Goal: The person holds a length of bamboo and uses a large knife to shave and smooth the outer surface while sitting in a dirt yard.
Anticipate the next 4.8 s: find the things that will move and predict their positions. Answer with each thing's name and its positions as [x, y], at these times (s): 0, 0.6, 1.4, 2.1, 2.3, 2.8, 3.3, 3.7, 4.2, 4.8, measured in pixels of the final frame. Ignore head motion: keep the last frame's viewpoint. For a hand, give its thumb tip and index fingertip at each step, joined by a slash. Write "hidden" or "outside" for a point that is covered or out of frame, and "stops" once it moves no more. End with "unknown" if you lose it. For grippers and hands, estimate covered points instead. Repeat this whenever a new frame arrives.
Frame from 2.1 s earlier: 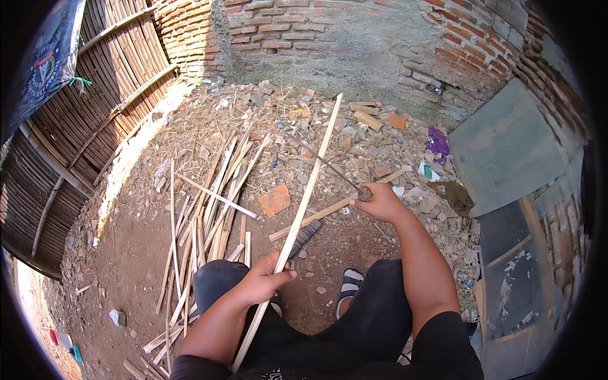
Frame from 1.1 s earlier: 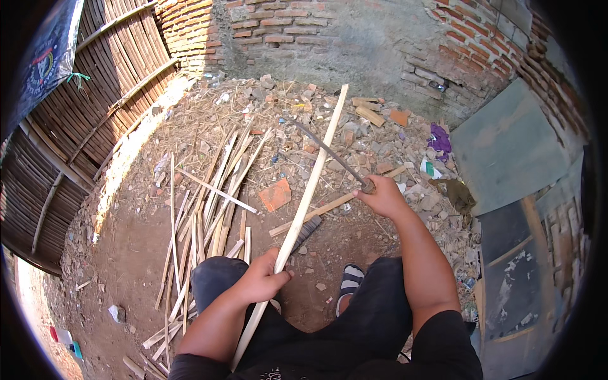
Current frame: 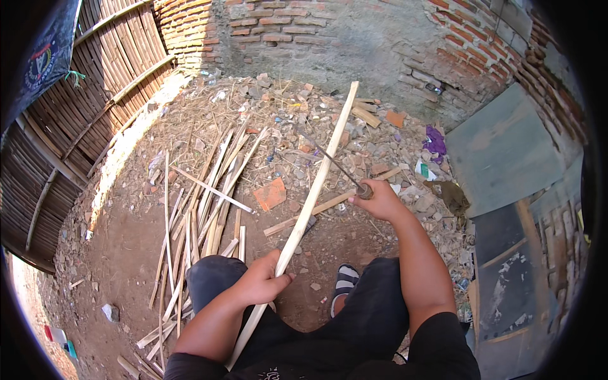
large dark-bladed knife: [339, 166] [306, 211] [329, 161] [329, 148] [319, 177] [320, 217] [317, 205] [302, 234] [305, 228] [326, 187]
right hand: [349, 200]/[358, 192] [345, 217]/[349, 203] [353, 193]/[361, 181] [348, 186]/[356, 175] [352, 203]/[356, 187] [358, 235]/[363, 224] [352, 225]/[358, 213] [342, 239]/[349, 223] [344, 236]/[348, 221] [353, 214]/[360, 201]

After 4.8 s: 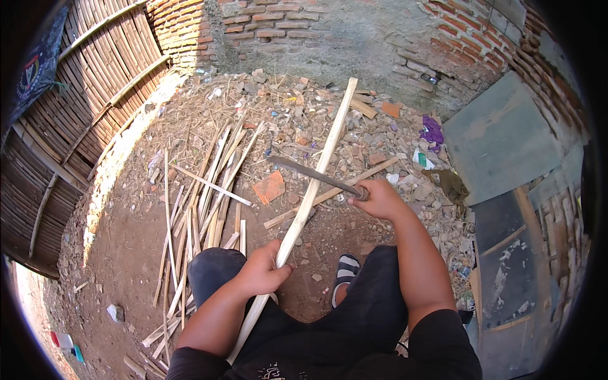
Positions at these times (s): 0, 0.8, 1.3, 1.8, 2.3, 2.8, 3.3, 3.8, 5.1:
large dark-bladed knife: [321, 177] [301, 213] [302, 215] [307, 210] [307, 207] [307, 206] [307, 206] [311, 199] [317, 184]
right hand: [349, 202]/[356, 189] [341, 226]/[343, 210] [342, 221]/[343, 205] [346, 217]/[348, 202] [343, 216]/[346, 202] [346, 211]/[351, 199] stops

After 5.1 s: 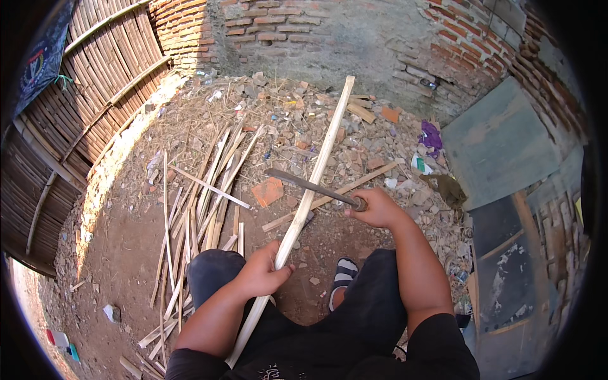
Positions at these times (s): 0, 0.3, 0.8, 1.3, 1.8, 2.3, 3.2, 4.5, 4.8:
large dark-bladed knife: [318, 188] [342, 158] [340, 158] [339, 162] [331, 170] [326, 176] [327, 176] [334, 162] [311, 206]
right hand: [346, 215]/[352, 203] [356, 194]/[365, 184] [357, 195]/[366, 187] [355, 198]/[362, 188] [351, 206]/[357, 194] [349, 209]/[354, 198] [352, 207]/[357, 196] [353, 200]/[360, 191] [347, 218]/[350, 204]

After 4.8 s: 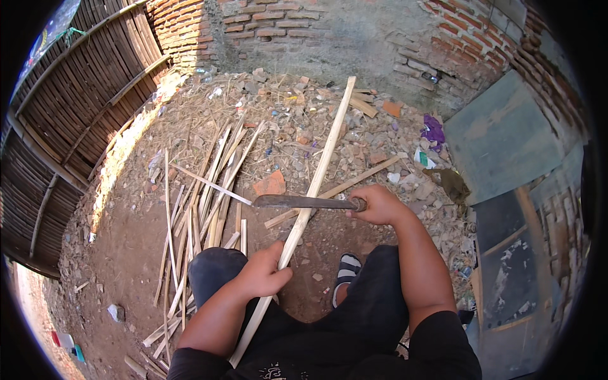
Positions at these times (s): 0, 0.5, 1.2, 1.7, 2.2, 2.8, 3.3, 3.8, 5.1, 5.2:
large dark-bladed knife: [313, 202] [309, 208] [346, 152] [347, 149] [347, 147] [340, 155] [344, 152] [340, 155] [307, 207] [327, 172]
right hand: [349, 214]/[353, 199] [347, 216]/[351, 204] [356, 195]/[362, 185] [359, 189]/[368, 176] [360, 189]/[368, 179] [358, 194]/[365, 184] [359, 192]/[366, 183] [357, 194]/[365, 184] [346, 219]/[349, 206] [351, 206]/[357, 196]

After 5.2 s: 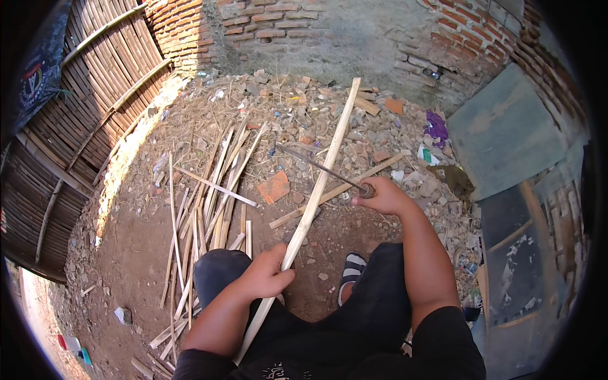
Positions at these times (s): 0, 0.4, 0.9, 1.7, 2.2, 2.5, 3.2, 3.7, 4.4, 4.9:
large dark-bladed knife: [328, 171] [307, 207] [308, 204] [335, 165] [331, 167] [322, 180] [328, 172] [326, 175] [318, 191] [328, 178]
left hand: [290, 272]/[288, 262] [291, 271]/[286, 261] [291, 273]/[286, 262] [294, 273]/[286, 261] [294, 273]/[287, 262] [294, 274]/[286, 264] [295, 272]/[287, 262] [294, 271]/[286, 259] [297, 254]/[291, 254] [291, 259]/[296, 251]
right hand: [353, 205]/[358, 194] [345, 216]/[349, 201] [346, 216]/[348, 200] [354, 200]/[359, 188] [351, 202]/[355, 189] [349, 207]/[351, 193] [354, 205]/[358, 193] [350, 206]/[356, 193] [354, 211]/[357, 196] [357, 205]/[362, 192]

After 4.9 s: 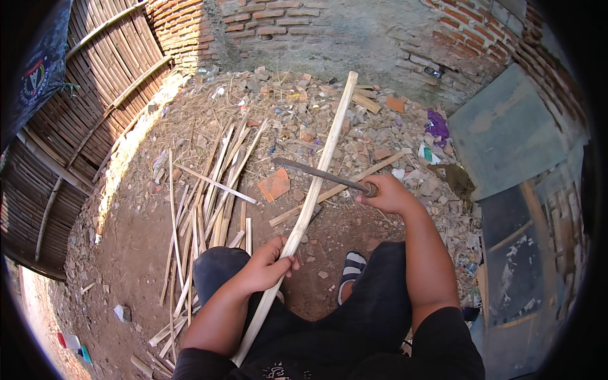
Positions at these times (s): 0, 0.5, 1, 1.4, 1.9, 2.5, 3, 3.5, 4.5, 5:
long pale bamboo strip: [308, 208] [300, 212] [302, 214] [302, 212] [301, 214] [304, 214] [298, 211] [292, 207] stops
large dark-bladed knife: [328, 176] [326, 167] [333, 162] [322, 176] [326, 171] [331, 164] [331, 172] [321, 193] [318, 189] [327, 171]
left hand: [291, 258]/[296, 249] [298, 253]/[292, 255] [301, 262]/[293, 257] [296, 265]/[288, 257] [296, 264]/[287, 255] [298, 262]/[288, 253] [297, 253]/[289, 244] [292, 246]/[288, 240] [286, 254]/[286, 249] [291, 256]/[284, 250]

